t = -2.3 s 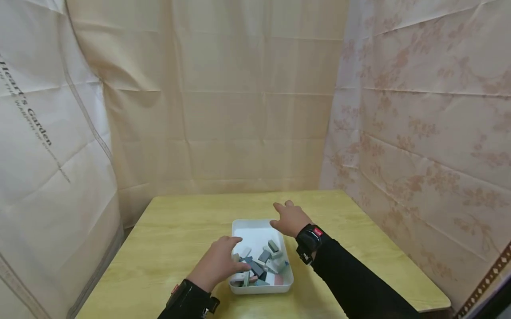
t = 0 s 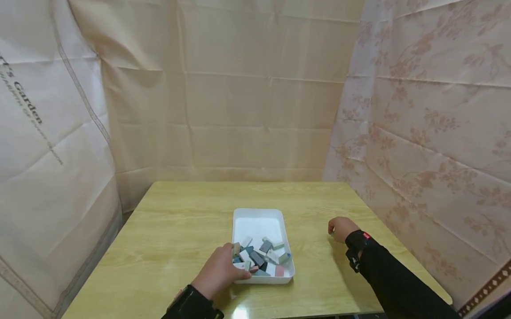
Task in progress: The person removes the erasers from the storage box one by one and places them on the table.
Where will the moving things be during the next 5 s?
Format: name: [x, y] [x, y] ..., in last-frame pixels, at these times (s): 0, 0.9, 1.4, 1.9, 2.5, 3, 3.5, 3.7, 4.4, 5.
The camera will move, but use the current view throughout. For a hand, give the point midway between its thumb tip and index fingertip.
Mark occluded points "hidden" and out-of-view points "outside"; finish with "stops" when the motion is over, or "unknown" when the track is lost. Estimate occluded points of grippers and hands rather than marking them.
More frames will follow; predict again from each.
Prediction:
teal-green eraser: [284, 258] [284, 258] hidden hidden hidden [327, 225] hidden hidden hidden [360, 255]
right hand: [333, 234] [313, 234] [277, 267] [278, 269] [279, 268] [328, 231] [359, 247] [360, 250] [297, 236] [266, 259]

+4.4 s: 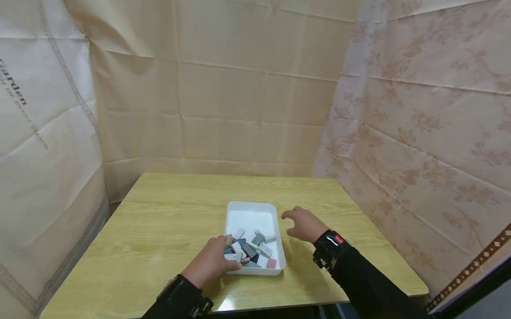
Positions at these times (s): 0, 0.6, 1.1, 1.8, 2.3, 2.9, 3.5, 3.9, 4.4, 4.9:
flat gray eraser: [258, 239] [255, 241] [256, 242] [279, 227] [291, 233] hidden hidden [306, 249] stops
right hand: [287, 226] [256, 248] [258, 250] [275, 231] [289, 237] [302, 250] [289, 237] [260, 248] [261, 250] [264, 244]

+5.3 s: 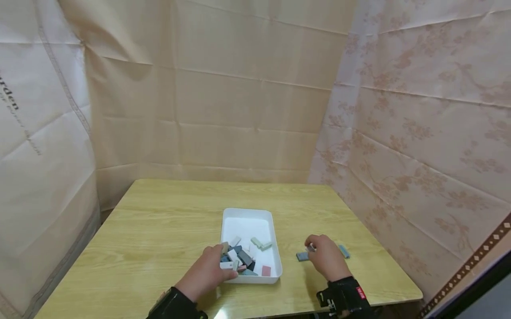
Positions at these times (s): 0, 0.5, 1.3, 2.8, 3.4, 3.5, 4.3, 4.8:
white rectangular eraser: [311, 248] [329, 267] hidden [338, 273] stops
pink eraser: [266, 271] [266, 271] [266, 271] [266, 258] hidden hidden hidden hidden
right hand: [307, 250] [330, 268] unknown

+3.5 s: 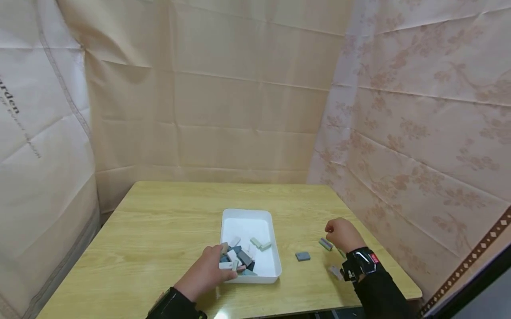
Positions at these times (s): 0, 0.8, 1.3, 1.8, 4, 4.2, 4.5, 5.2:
small pale green eraser: [255, 243] [255, 243] [255, 243] [253, 244] hidden hidden hidden [331, 233]

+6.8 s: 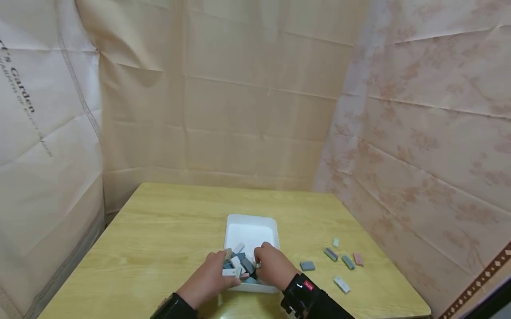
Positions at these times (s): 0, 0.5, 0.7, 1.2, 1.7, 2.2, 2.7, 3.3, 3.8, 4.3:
mint green eraser: hidden hidden [262, 256] [290, 228] [298, 230] [305, 232] [312, 235] stops
plain white eraser: hidden hidden hidden [256, 257] [256, 257] [256, 257] [256, 257] hidden hidden [272, 243]
right hand: [259, 268] [259, 269] [262, 257] [292, 233] [307, 232] [306, 233] [257, 250] [258, 263] [259, 266] [272, 245]

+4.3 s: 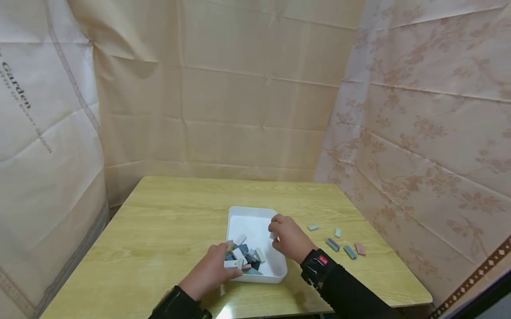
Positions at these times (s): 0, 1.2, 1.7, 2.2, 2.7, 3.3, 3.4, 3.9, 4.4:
plain white eraser: [273, 236] hidden hidden hidden [354, 236] stops
right hand: [273, 237] [351, 234] [351, 237] [351, 237] [313, 222] [261, 249] [261, 252] [262, 254] unknown

